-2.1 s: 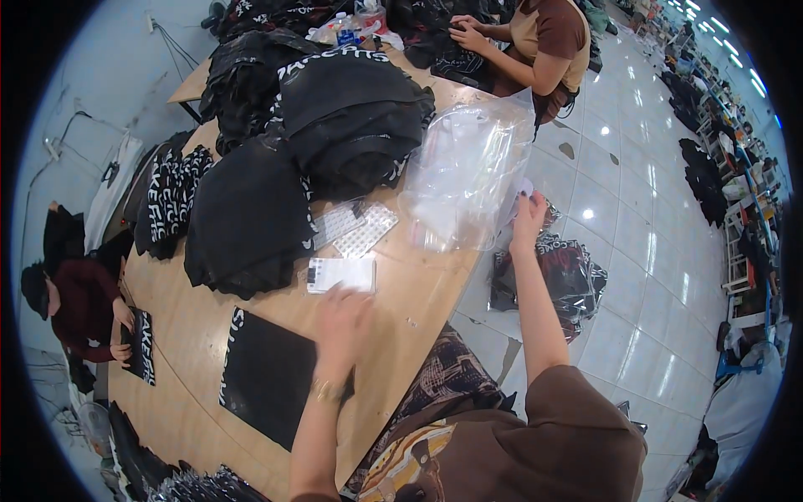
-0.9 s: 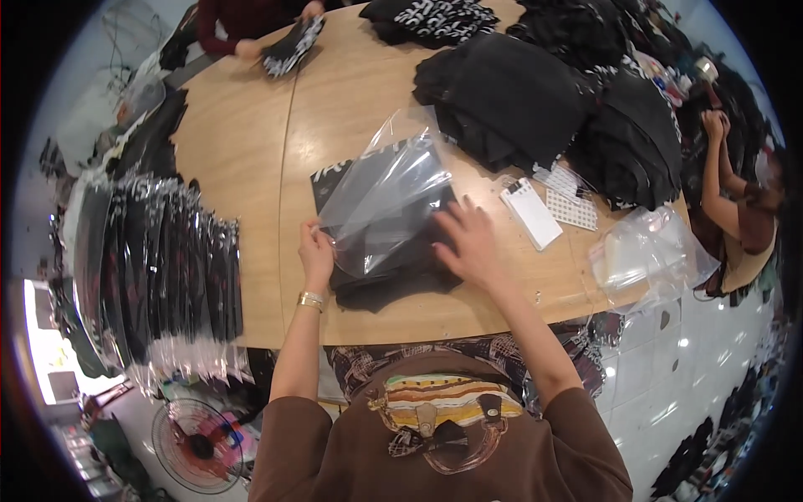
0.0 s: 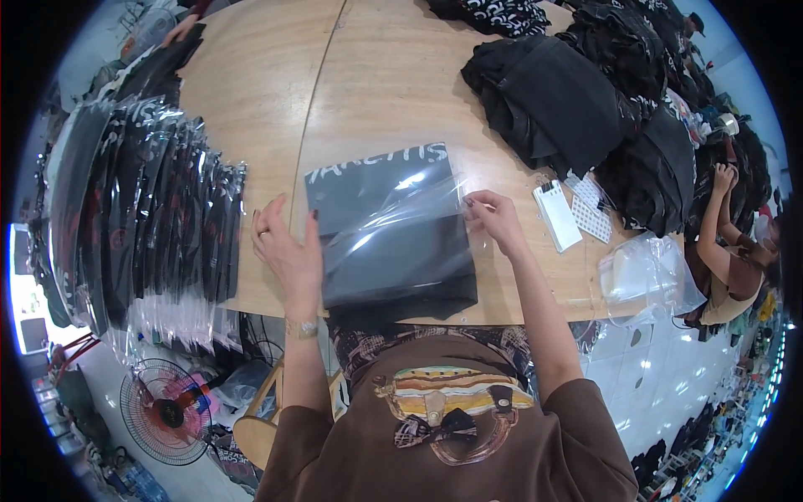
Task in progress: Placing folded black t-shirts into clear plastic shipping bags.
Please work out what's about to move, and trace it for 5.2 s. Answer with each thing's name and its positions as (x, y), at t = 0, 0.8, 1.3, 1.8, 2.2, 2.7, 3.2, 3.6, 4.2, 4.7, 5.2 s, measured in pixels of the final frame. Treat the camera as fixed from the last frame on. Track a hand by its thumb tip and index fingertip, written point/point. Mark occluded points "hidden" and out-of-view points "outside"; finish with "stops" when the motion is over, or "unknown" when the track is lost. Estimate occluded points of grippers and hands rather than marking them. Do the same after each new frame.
clear plastic bag: (391, 226) (392, 179) (391, 165) (382, 158) (358, 145) (384, 168) (385, 154) (378, 137) (384, 98) (391, 111) (376, 104)
left hand: (309, 220)/(283, 200) (421, 235)/(416, 213) (319, 225)/(303, 211) (410, 182)/(406, 155) (290, 150)/(287, 142) (344, 217)/(342, 192) (354, 200)/(363, 196) (344, 192)/(344, 173) (356, 137)/(336, 104) (341, 152)/(341, 136) (310, 161)/(319, 146)
right hand: (470, 202)/(464, 200) (481, 197)/(481, 203) (469, 171)/(470, 184) (450, 139)/(445, 141) (429, 183)/(405, 195) (442, 163)/(455, 158) (463, 187)/(476, 161) (452, 182)/(455, 186) (458, 146)/(459, 143) (459, 192)/(458, 191) (380, 163)/(382, 161)

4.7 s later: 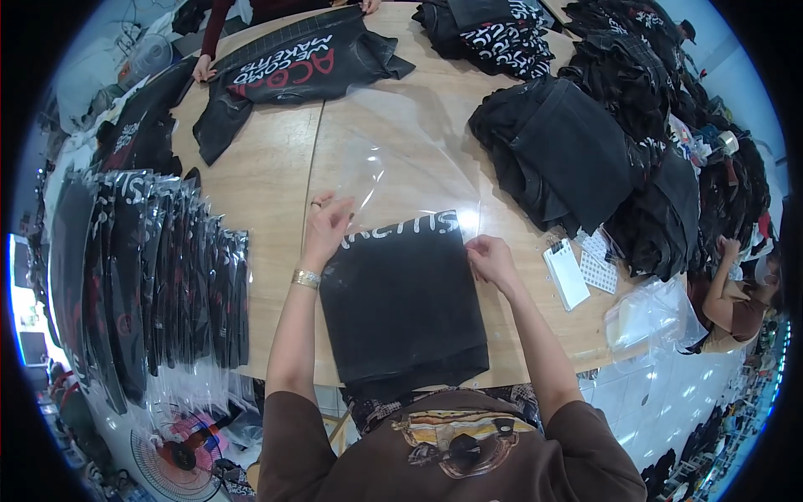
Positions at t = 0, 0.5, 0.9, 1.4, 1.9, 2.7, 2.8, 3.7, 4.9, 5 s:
clear plastic bag: (399, 169) (384, 165) (389, 163) (393, 164) (389, 163) (396, 220) (400, 244) (361, 229) (388, 203) (399, 227)
folded black t-shirt with red and white lettering: (404, 301) (404, 301) (404, 301) (404, 301) (404, 301) (404, 301) (404, 301) (380, 269) (390, 229) (401, 253)
left hand: (348, 214)/(348, 197) (317, 223)/(326, 207) (319, 226)/(325, 209) (325, 239)/(312, 217) (324, 244)/(317, 249) (324, 318)/(326, 318) (331, 343)/(334, 342) (324, 329)/(328, 330) (316, 292)/(321, 298) (327, 306)/(332, 311)
right hand: (470, 252)/(468, 251) (390, 231)/(393, 228) (350, 240)/(350, 234) (378, 243)/(377, 229) (464, 231)/(464, 231) (488, 284)/(488, 285) (494, 310)/(495, 311) (469, 251)/(471, 249) (477, 263)/(474, 274) (484, 279)/(479, 290)

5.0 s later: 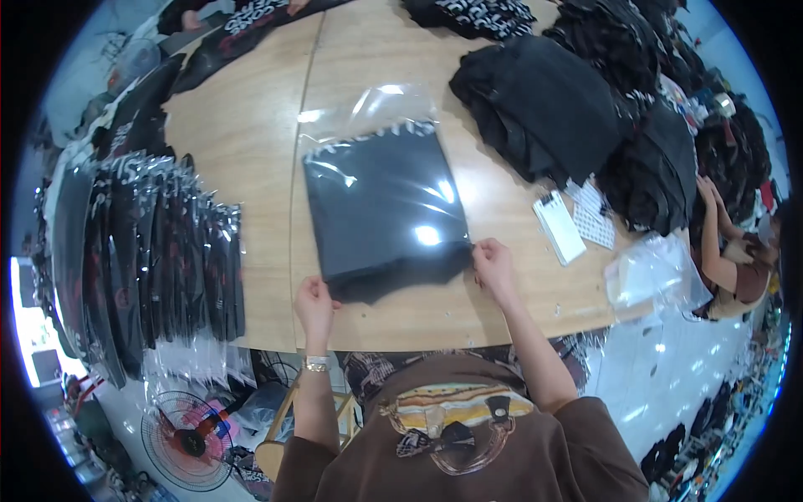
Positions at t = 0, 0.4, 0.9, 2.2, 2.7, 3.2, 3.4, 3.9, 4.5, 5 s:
clear plastic bag: (383, 186) (373, 173) (382, 202) (381, 205) (382, 201) (384, 199) (381, 198) (380, 192) (374, 186) (401, 49)
folded black t-shirt with red and white lettering: (386, 211) (373, 179) (377, 190) (379, 188) (379, 188) (379, 188) (379, 188) (379, 189) (374, 186) (399, 49)
thin adhesive backing strip: hidden hidden hidden (423, 293) (693, 252) hidden hidden hidden hidden hidden
left hand: (317, 270)/(323, 276) (318, 259)/(323, 267) (337, 306)/(338, 312) (336, 305)/(347, 315) (313, 310)/(314, 311) (329, 303)/(334, 298) (324, 304)/(327, 301) (318, 272)/(318, 277) (311, 258)/(297, 257) (283, 268)/(278, 266)
right hand: (474, 233)/(470, 245) (472, 212)/(468, 221) (475, 253)/(475, 248) (379, 306)/(380, 302) (715, 287)/(720, 284) (488, 260)/(483, 252) (487, 258)/(481, 253) (479, 226)/(476, 228) (449, 191)/(464, 181) (381, 86)/(382, 72)

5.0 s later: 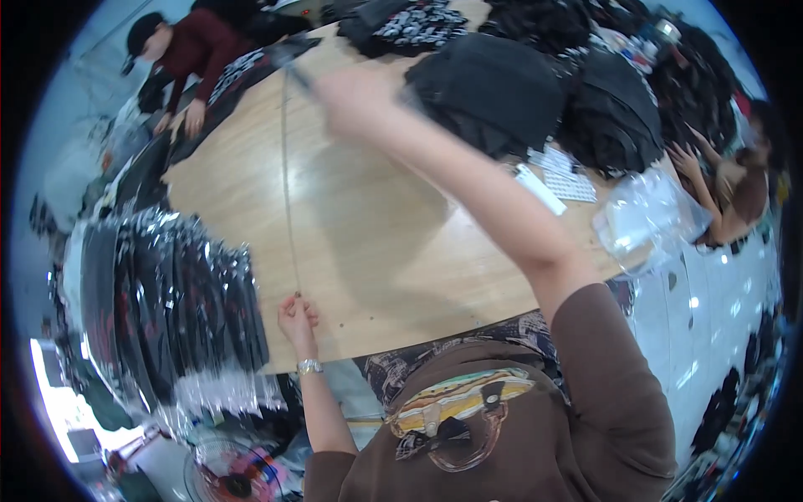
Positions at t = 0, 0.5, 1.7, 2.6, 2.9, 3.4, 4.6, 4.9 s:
clear plastic bag: (345, 88) (396, 222) stops
folded black t-shirt with red and white lettering: (345, 88) (396, 222) stops
stack of white sticker sheets: (540, 191) (537, 196) (488, 248) (432, 234) (416, 233) (465, 254) (446, 255) (447, 250)
black binder clip: (515, 174) (515, 174) (490, 216) (499, 169) (515, 181) (547, 206) (468, 240) (468, 238)
left hand: (299, 298)/(295, 298) (290, 257)/(286, 252) (497, 239)/(481, 220) (448, 240)/(457, 215) (422, 229)/(414, 203) (483, 275)/(462, 223) (464, 245)/(457, 235) (466, 246)/(460, 237)
right hand: (339, 120)/(337, 110) (502, 216)/(509, 198) (488, 211)/(484, 211) (496, 176)/(504, 168) (487, 223)/(496, 200) (507, 232)/(497, 228) (481, 233)/(471, 232) (482, 241)/(475, 228)

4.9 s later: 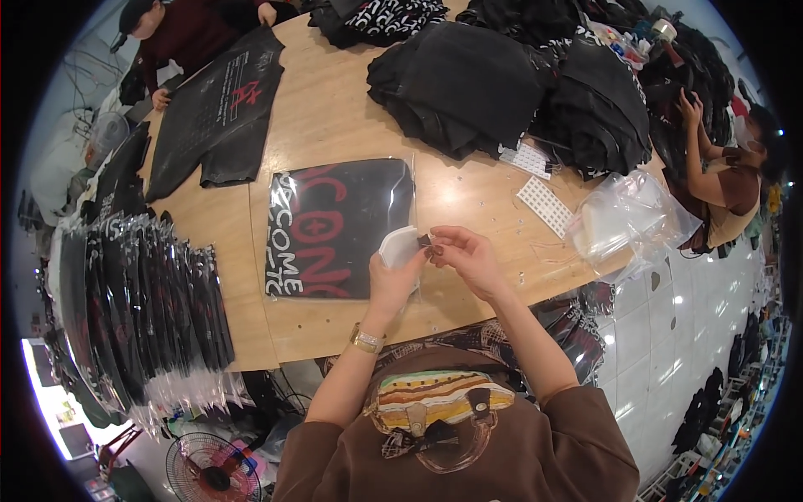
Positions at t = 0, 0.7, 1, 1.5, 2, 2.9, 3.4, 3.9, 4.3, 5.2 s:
clear plastic bag: (340, 228) (340, 228) (340, 228) (340, 228) (340, 228) (331, 237) (314, 248) (163, 433) outside hidden
folded black t-shirt with red and white lettering: (340, 228) (340, 228) (340, 228) (340, 228) (340, 228) (331, 237) (314, 248) (163, 433) outside hidden
stack of white sticker sheets: (401, 255) (426, 276) (460, 232) (469, 227) stops
black binder clip: (425, 241) (442, 250) (472, 197) stops
left hand: (422, 250)/(417, 239) (441, 269)/(445, 254) (434, 237)/(426, 225) (439, 243)/(440, 239) (455, 254)/(455, 255) (410, 315)/(414, 310) (332, 256)/(334, 258) outside/(122, 500) unknown
right hand: (439, 246)/(432, 230) (451, 256)/(442, 230) (479, 240)/(483, 211) (478, 258)/(476, 247) (479, 261)/(477, 250) (400, 258)/(397, 251) (444, 227)/(433, 217) (379, 192)/(372, 183) (375, 225)/(366, 225) (476, 271)/(492, 243)

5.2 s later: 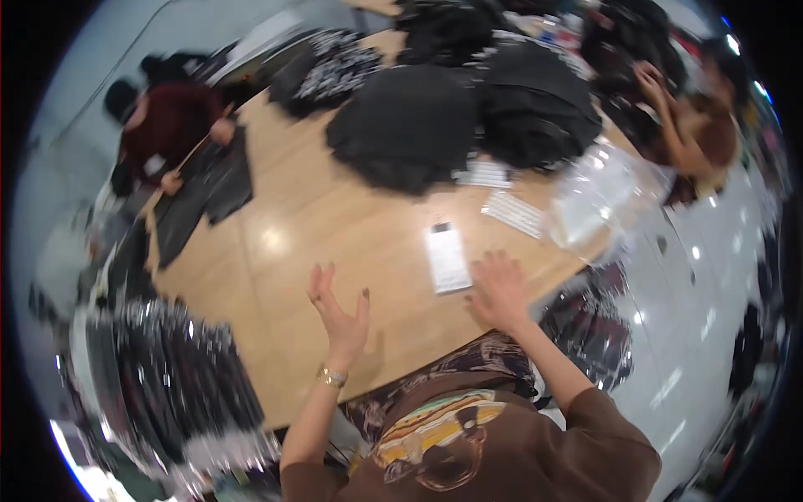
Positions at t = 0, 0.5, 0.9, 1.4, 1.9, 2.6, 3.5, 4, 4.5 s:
folded black t-shirt: (412, 119) (412, 119) (428, 121) (426, 119) (424, 130) (356, 273) (339, 292) (334, 267) (335, 270)
stack of white sticker sheets: (448, 259) (453, 242) (449, 248) stops
black binder clip: (440, 227) (430, 221) (416, 213) stops
left hand: (360, 296)/(326, 272) (439, 275)/(428, 249) (359, 171)/(353, 174) (348, 147)/(351, 157) (350, 152)/(352, 159) (360, 364)/(365, 371) (355, 339)/(350, 336) (348, 302)/(334, 297) (346, 293)/(335, 298)
right hand: (472, 296)/(479, 266) (508, 249)/(511, 233) (464, 159)/(471, 162) (417, 150)/(414, 159) (436, 171)/(441, 176) (390, 305)/(397, 303) (397, 330)/(387, 313) (367, 276)/(370, 252) (389, 308)/(347, 264)

